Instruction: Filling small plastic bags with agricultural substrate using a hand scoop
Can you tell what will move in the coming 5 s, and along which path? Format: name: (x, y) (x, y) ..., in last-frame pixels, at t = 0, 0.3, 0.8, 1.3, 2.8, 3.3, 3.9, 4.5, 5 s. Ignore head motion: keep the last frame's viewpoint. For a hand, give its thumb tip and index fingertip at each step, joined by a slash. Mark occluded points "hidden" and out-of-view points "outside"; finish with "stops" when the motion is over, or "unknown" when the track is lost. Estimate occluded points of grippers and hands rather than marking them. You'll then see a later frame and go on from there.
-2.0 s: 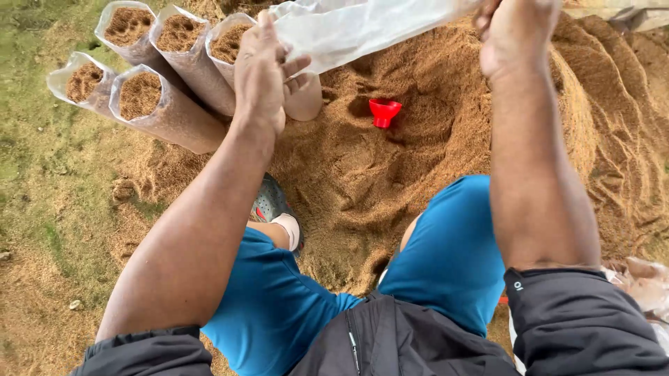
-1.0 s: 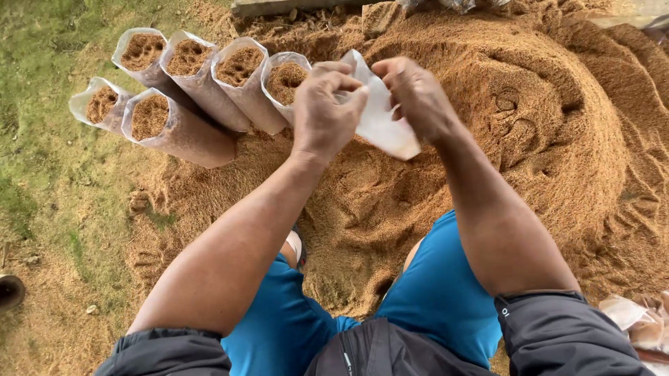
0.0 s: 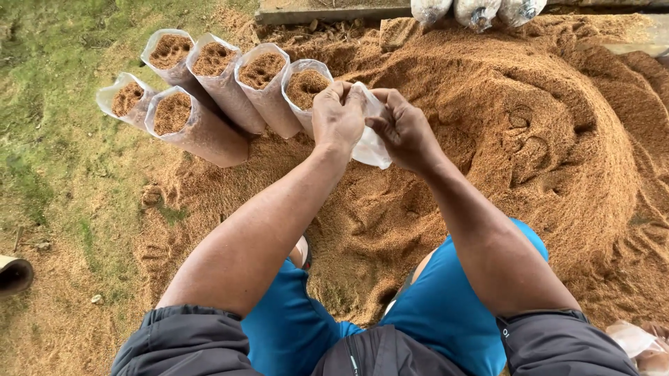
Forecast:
translucent plastic bag: (370, 134) (377, 129) (381, 139) (409, 87) (380, 114) (409, 85) (404, 99) (399, 110) (415, 119)
left hand: (356, 91)/(365, 95) (375, 104)/(377, 111) (383, 90)/(378, 103) (402, 90)/(373, 87) (363, 76)/(366, 88) (410, 88)/(369, 75) (395, 84)/(390, 91) (373, 82)/(372, 86) (403, 115)/(402, 111)
right hand: (368, 110)/(371, 96) (399, 90)/(389, 105) (394, 112)/(382, 123) (421, 86)/(415, 106) (419, 95)/(420, 99) (426, 89)/(438, 99) (428, 93)/(430, 99) (437, 94)/(435, 94) (431, 98)/(430, 102)

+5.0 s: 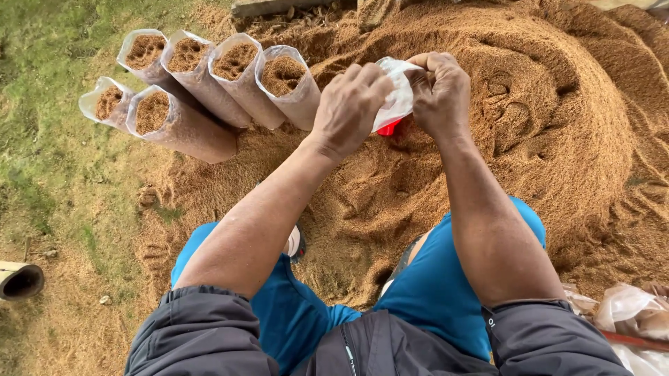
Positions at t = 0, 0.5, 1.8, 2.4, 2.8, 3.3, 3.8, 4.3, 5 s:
translucent plastic bag: (395, 92) (385, 106) (358, 115) (345, 92) (343, 92) (343, 86) (352, 93) (364, 100) (361, 103)
red plastic scoop: (389, 127) (389, 127) (389, 127) (390, 134) (403, 152) (357, 144) (357, 166) (358, 188) (377, 154)
left hand: (382, 89)/(381, 84) (361, 91)/(358, 95) (337, 109)/(328, 117) (316, 100)/(319, 92) (311, 99)/(316, 86) (309, 95)/(305, 73) (322, 97)/(323, 80) (332, 100)/(335, 95) (329, 103)/(329, 98)
right hand: (409, 67)/(409, 72) (409, 93)/(419, 59) (403, 130)/(397, 108) (396, 141)/(398, 137) (408, 157)/(411, 152) (363, 150)/(363, 145) (367, 172)/(366, 164) (370, 188)/(367, 183) (385, 163)/(386, 157)

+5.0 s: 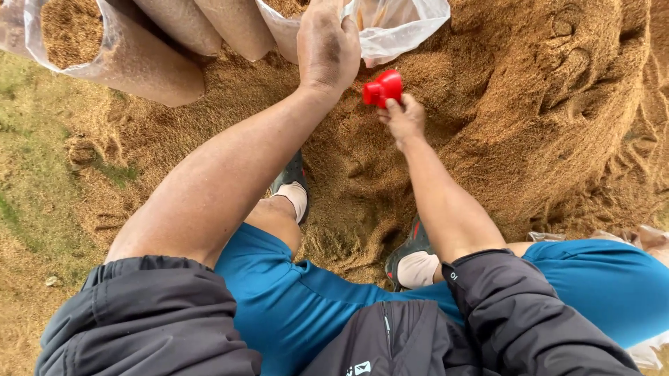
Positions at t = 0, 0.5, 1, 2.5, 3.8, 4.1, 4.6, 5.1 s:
translucent plastic bag: (397, 27) (411, 83) (425, 88) (409, 98) (424, 87) (419, 94) (409, 105) (406, 80)
red plastic scoop: (383, 89) (438, 119) (472, 106) (470, 66) (473, 104) (426, 112) (432, 78) (471, 116)
left hand: (347, 19)/(348, 9) (369, 77)/(381, 75) (388, 83)/(397, 77) (377, 98)/(390, 77) (394, 79)/(414, 68) (414, 70)/(422, 70) (388, 86)/(398, 81) (371, 85)/(385, 65)
right hand: (391, 103)/(391, 94) (449, 126)/(448, 121) (488, 113)/(487, 113) (484, 77)/(477, 70) (486, 107)/(492, 102) (447, 92)/(452, 100) (467, 59)/(459, 73) (490, 120)/(477, 120)

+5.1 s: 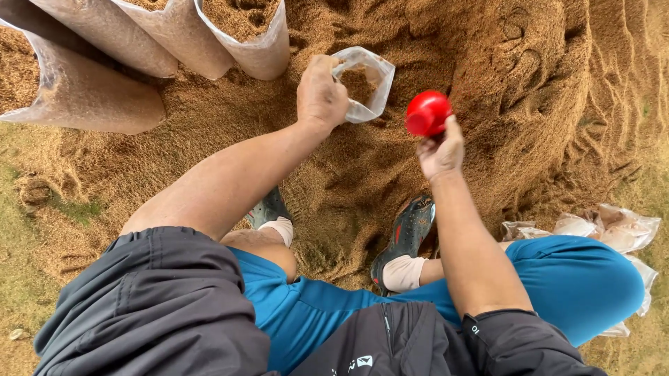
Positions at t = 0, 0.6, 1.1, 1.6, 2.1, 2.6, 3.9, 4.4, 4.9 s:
translucent plastic bag: (363, 84) (370, 86) (375, 98) (376, 99) (370, 104) (369, 101) (369, 135) (329, 105) (326, 101)
red plastic scoop: (429, 113) (407, 144) (416, 135) (428, 112) (383, 118) (433, 99) (373, 155) stops
left hand: (329, 90)/(341, 70) (342, 97)/(347, 74) (345, 103)/(355, 88) (341, 98)/(357, 89) (350, 105)/(362, 97) (351, 99)/(353, 97) (368, 114)/(362, 116) (355, 121)/(346, 115) (351, 122)/(342, 125)
right hand: (447, 115)/(436, 116) (413, 148)/(414, 143) (424, 139)/(423, 140) (440, 122)/(444, 116) (395, 92)/(397, 101) (458, 90)/(446, 89) (379, 109)/(383, 107) (371, 101)/(375, 111) (363, 111)/(366, 119)

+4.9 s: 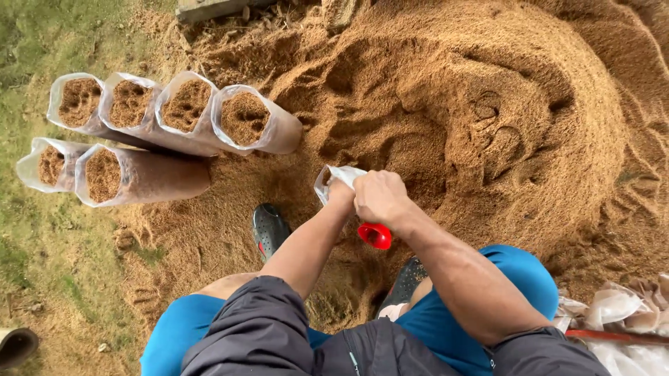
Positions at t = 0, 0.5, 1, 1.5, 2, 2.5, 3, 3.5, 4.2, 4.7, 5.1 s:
translucent plastic bag: (337, 182) (334, 190) (339, 186) (333, 189) (333, 187) (354, 187) (348, 185) (346, 186) (354, 182) (358, 190) (354, 195)
left hand: (365, 192)/(359, 193) (362, 186)/(360, 193) (356, 203)/(353, 200) (366, 198)/(358, 183) (345, 171)/(348, 177) (343, 193)/(347, 191) (323, 192)/(321, 187) (324, 192)/(318, 189) (328, 199)/(332, 207) (349, 215)/(336, 213) (347, 224)/(339, 216)
right hand: (362, 195)/(369, 198) (360, 195)/(366, 200) (368, 192)/(368, 194) (366, 193)/(367, 194) (366, 193)/(367, 196) (372, 169)/(373, 173) (370, 167)/(366, 163) (367, 162)/(366, 162) (378, 160)/(375, 149) (369, 172)/(375, 154) (393, 184)/(400, 188)

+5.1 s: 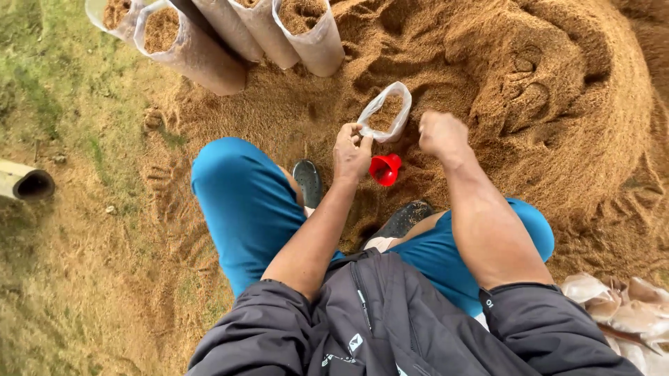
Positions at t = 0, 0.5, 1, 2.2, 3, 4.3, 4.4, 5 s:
translucent plastic bag: (385, 113) (369, 115) (367, 119) (379, 117) (383, 115) (377, 114) stops
red plastic scoop: (385, 169) (385, 169) (388, 163) (431, 116) (386, 129) (434, 101) (435, 104) (398, 117)
left hand: (368, 137)/(363, 130) (356, 139)/(362, 128) (344, 124)/(349, 107) (362, 118)/(364, 100) (364, 121)/(373, 105) (363, 123)/(362, 103) stops
right hand: (420, 127)/(424, 136) (396, 182)/(394, 177) (401, 160)/(396, 161) (438, 126)/(438, 128) (403, 117)/(394, 118) (442, 108)/(444, 106) (440, 112)/(440, 110) (413, 116)/(416, 117)

